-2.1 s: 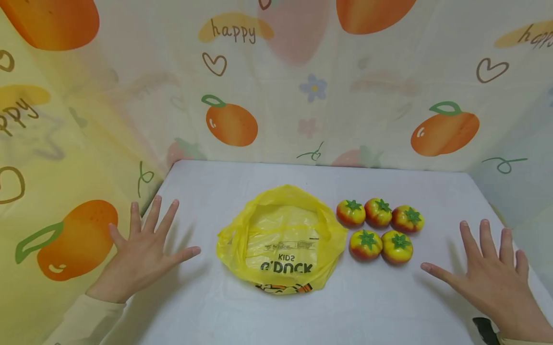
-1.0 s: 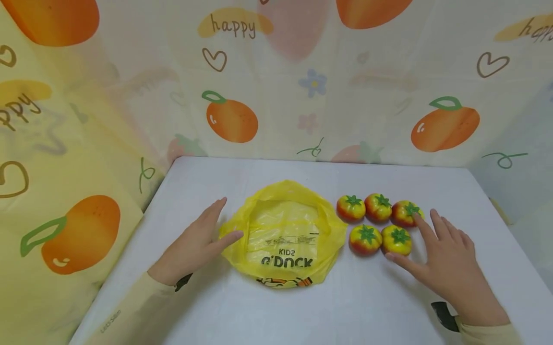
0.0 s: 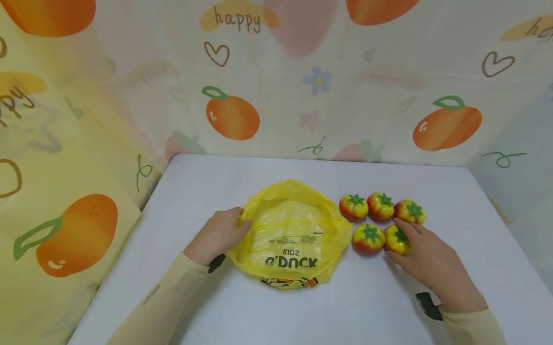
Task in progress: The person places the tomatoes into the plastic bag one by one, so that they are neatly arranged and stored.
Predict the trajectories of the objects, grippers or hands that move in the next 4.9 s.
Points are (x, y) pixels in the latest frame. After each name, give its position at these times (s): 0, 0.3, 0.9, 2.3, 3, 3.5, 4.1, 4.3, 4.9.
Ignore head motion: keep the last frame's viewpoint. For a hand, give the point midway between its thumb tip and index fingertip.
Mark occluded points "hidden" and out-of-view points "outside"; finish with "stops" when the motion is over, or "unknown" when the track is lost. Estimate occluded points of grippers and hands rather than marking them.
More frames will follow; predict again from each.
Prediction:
yellow-red tomato: (398, 240) (399, 240) (397, 222) (276, 214) stops
right hand: (384, 237) (385, 237) (381, 221) (263, 213) (259, 217) (257, 218) (257, 219) (258, 218) (324, 217)

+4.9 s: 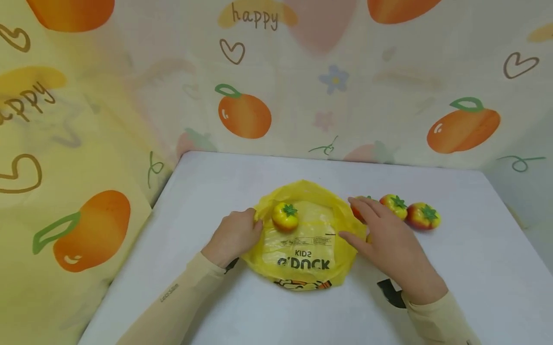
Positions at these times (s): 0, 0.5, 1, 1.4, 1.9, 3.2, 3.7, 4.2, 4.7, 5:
yellow-red tomato: (382, 244) (382, 244) (382, 244) (381, 245) (384, 239) (312, 205) (310, 208) (308, 212) stops
right hand: (339, 218) (370, 234) (367, 240) (365, 242) (369, 237) (299, 201) (298, 204) (298, 208) (294, 212) (295, 212)

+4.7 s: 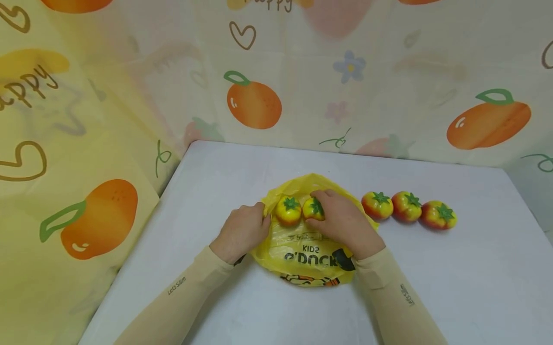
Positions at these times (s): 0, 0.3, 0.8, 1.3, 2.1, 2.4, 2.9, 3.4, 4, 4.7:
yellow-red tomato: (377, 205) (377, 205) (377, 205) (377, 204) (376, 202) (376, 203) (375, 203) (374, 202) (376, 193) (322, 213)
right hand: (303, 207) (304, 208) (306, 207) (330, 198) (361, 199) (360, 200) (359, 201) (360, 200) (361, 191) (312, 216)

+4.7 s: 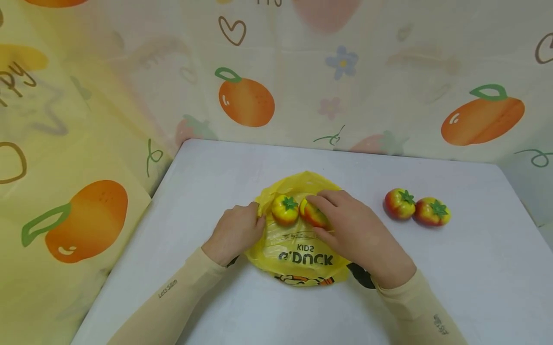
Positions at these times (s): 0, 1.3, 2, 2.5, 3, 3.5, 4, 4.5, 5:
yellow-red tomato: (315, 212) (277, 242) (274, 246) stops
right hand: (305, 215) (263, 246) (262, 250) (262, 247) (307, 220) (375, 192) (384, 193) (384, 195) (379, 198)

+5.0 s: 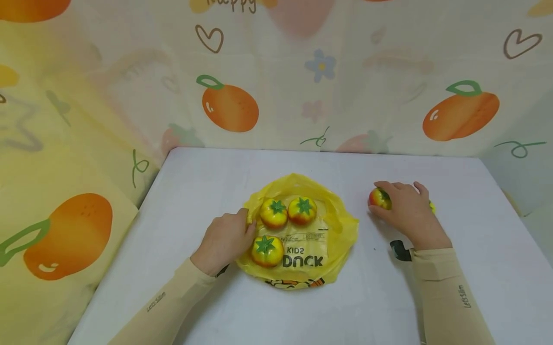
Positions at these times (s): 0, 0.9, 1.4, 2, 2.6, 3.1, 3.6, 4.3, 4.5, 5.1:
yellow-red tomato: (382, 199) (376, 195) (361, 199) (332, 216) (304, 238) (296, 245) (296, 247) (297, 247) stops
right hand: (366, 197) (358, 192) (343, 198) (315, 217) (286, 240) (281, 247) (280, 249) (281, 249) (285, 243) (332, 205)

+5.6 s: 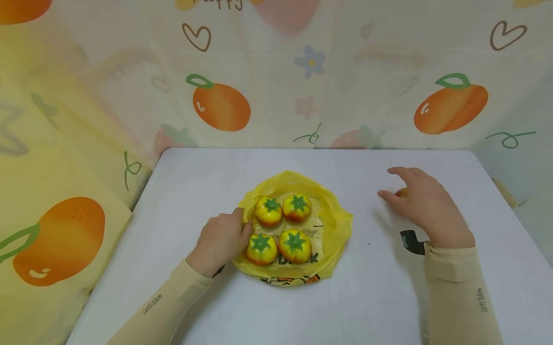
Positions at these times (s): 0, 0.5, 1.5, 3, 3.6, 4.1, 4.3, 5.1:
yellow-red tomato: (409, 199) (409, 199) (404, 199) (377, 193) (323, 198) (313, 210) (313, 213) (313, 218)
right hand: (377, 183) (390, 189) (389, 196) (358, 189) (308, 194) (300, 211) (299, 215) (299, 221)

